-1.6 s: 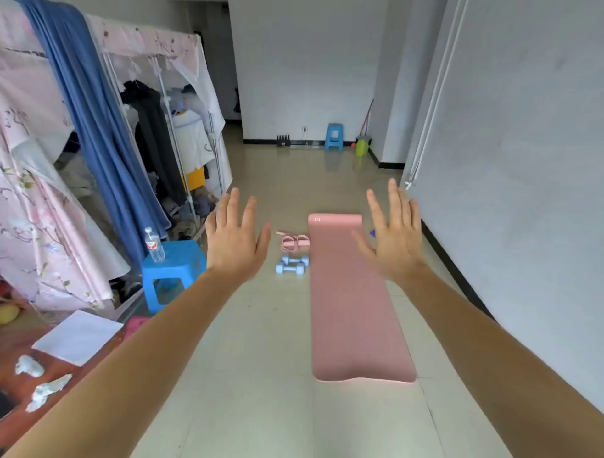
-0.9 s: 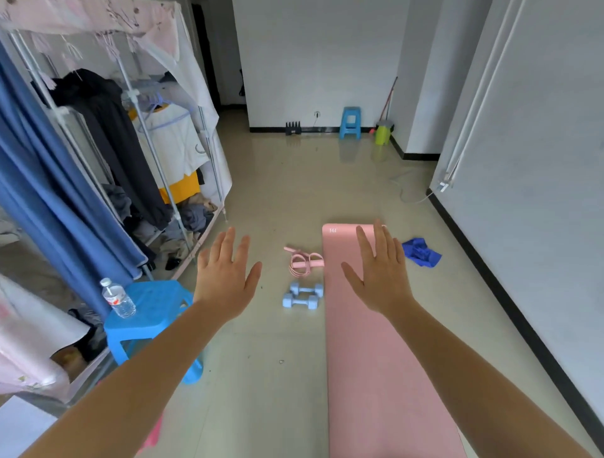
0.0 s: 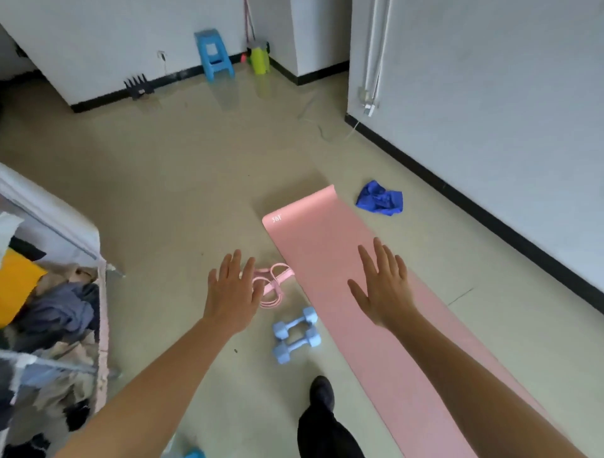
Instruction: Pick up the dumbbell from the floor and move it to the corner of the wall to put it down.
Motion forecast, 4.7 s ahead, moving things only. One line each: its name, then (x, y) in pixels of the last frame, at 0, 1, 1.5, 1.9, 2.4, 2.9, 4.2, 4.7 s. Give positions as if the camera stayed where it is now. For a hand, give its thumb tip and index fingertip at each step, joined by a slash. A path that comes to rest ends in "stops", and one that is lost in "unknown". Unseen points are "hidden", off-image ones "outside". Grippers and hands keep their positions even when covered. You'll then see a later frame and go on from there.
light blue dumbbell: (295, 322) (295, 322) (294, 322) (288, 309) (309, 197) (480, 171) hidden hidden
light blue dumbbell: (297, 345) (297, 345) (297, 347) (307, 342) (353, 258) outside hidden hidden
left hand: (259, 284)/(248, 270) (290, 311)/(290, 306) (299, 323)/(296, 323) (295, 310)/(289, 312) (325, 201)/(320, 208) (543, 194)/(522, 210) unknown
right hand: (352, 280)/(364, 249) (297, 332)/(307, 341) (299, 340)/(298, 343) (309, 332)/(309, 337) (357, 244)/(354, 252) outside unknown

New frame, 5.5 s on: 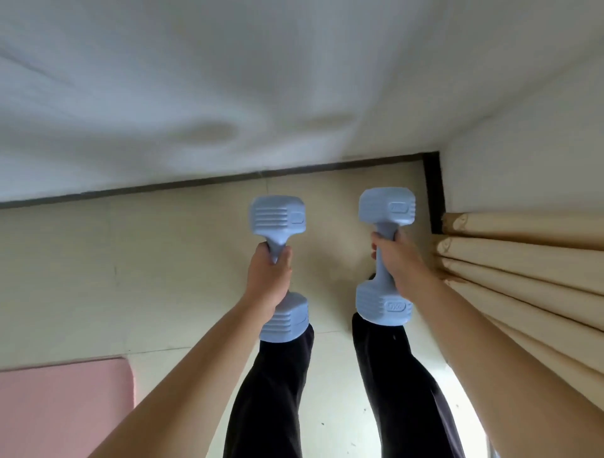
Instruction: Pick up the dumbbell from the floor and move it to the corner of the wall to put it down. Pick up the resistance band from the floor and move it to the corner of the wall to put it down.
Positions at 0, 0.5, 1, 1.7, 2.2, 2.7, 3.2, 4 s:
light blue dumbbell: (279, 267) (312, 234) (315, 212) (323, 239) (323, 239) (323, 239) hidden hidden
light blue dumbbell: (385, 256) (352, 240) (346, 206) (334, 211) (334, 211) hidden hidden hidden
left hand: (284, 247)/(282, 256) (308, 232)/(307, 237) (310, 210)/(312, 209) (301, 201)/(284, 184) unknown
right hand: (372, 236)/(373, 237) (344, 233)/(346, 235) (343, 208)/(340, 203) (337, 187)/(351, 166) unknown

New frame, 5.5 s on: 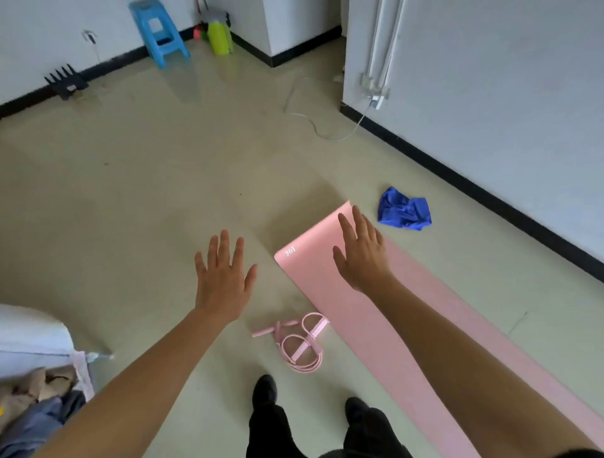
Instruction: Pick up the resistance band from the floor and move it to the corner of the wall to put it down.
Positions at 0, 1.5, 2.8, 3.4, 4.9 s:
left hand: (253, 268)/(236, 249) (278, 332)/(280, 330) outside unknown
right hand: (337, 252)/(346, 222) (321, 357)/(313, 345) unknown

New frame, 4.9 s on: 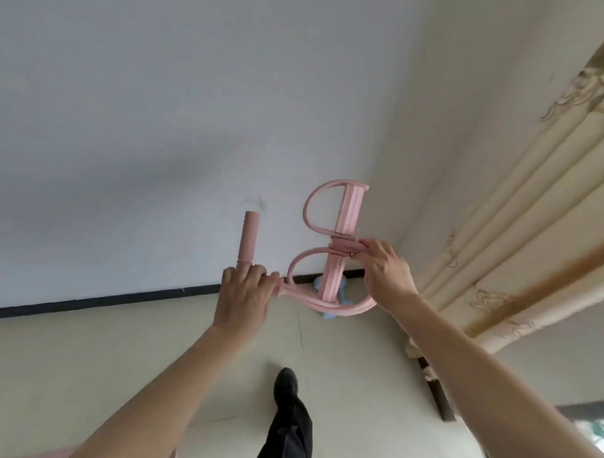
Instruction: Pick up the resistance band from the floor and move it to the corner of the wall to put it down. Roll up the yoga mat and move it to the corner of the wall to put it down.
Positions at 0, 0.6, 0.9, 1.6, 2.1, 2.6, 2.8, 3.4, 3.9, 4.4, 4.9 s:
pink pedal resistance band: (316, 260) (303, 241) (299, 284) (290, 307) stops
left hand: (263, 295)/(271, 281) (279, 260)/(282, 253) (284, 301)/(285, 295) (275, 320)/(275, 316) (280, 319)/(275, 308) (257, 205)/(243, 196) (235, 146)/(213, 131) outside unknown
right hand: (378, 280)/(357, 265) (335, 245)/(323, 241) (323, 283)/(314, 281) (312, 301)/(303, 303) (312, 302)/(306, 296) (290, 202)/(291, 193) (273, 149)/(272, 136) (76, 191)/(30, 146) unknown

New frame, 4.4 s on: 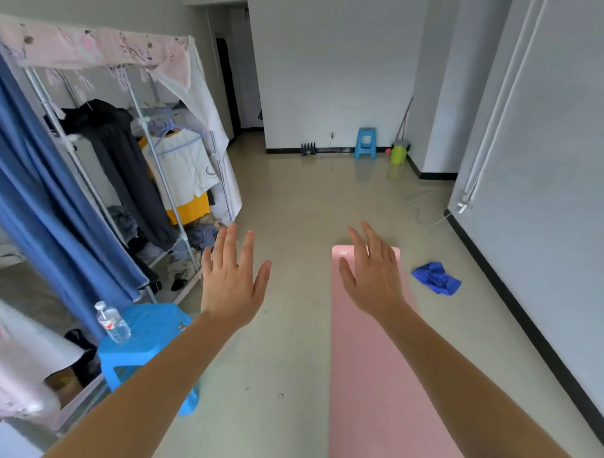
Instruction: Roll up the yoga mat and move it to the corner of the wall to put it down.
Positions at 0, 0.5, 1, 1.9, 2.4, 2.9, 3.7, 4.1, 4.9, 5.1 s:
pink yoga mat: (379, 368) (379, 368) (379, 368) (379, 368) (379, 368) (379, 368) (379, 368) (379, 368) (365, 267) (366, 272)
left hand: (265, 260)/(248, 235) (215, 169)/(205, 155) (261, 130)/(259, 123) (314, 108)/(316, 104) (373, 124)/(382, 120) (402, 142)/(414, 142) (376, 221)/(380, 228) (367, 239)/(369, 244) (367, 262)/(371, 265) (368, 268)/(372, 271)
right hand: (346, 257)/(353, 233) (261, 172)/(266, 157) (291, 137)/(298, 127) (334, 118)/(341, 113) (381, 137)/(389, 134) (383, 157)/(388, 155) (362, 221)/(360, 226) (356, 239)/(356, 244) (359, 257)/(355, 261) (359, 265)/(355, 268)

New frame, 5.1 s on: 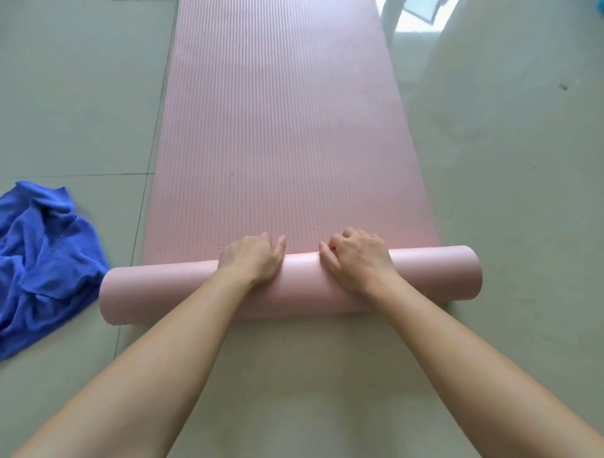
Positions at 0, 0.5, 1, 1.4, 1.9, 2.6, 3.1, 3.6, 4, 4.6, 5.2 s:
pink yoga mat: (293, 198) (287, 189) (288, 195) (293, 202) (291, 187) (293, 156) (298, 163) (300, 174) (297, 171) (302, 181) (305, 214)
left hand: (282, 236)/(265, 248) (289, 217)/(275, 230) (291, 248)/(267, 241) (297, 213)/(275, 232) (291, 221)/(265, 220) (309, 247)/(285, 189) (276, 221)/(291, 189) (302, 239)/(288, 188) (284, 230)/(293, 198) (316, 275)/(293, 198) (286, 271)/(300, 216)
right hand: (324, 243)/(336, 249) (330, 249)/(337, 236) (331, 213)/(339, 215) (349, 233)/(357, 230) (330, 237)/(347, 204) (346, 189)/(360, 156) (341, 258)/(347, 176) (335, 206)/(347, 165) (347, 261)/(354, 177) (359, 195)/(370, 165) (358, 275)/(348, 216)

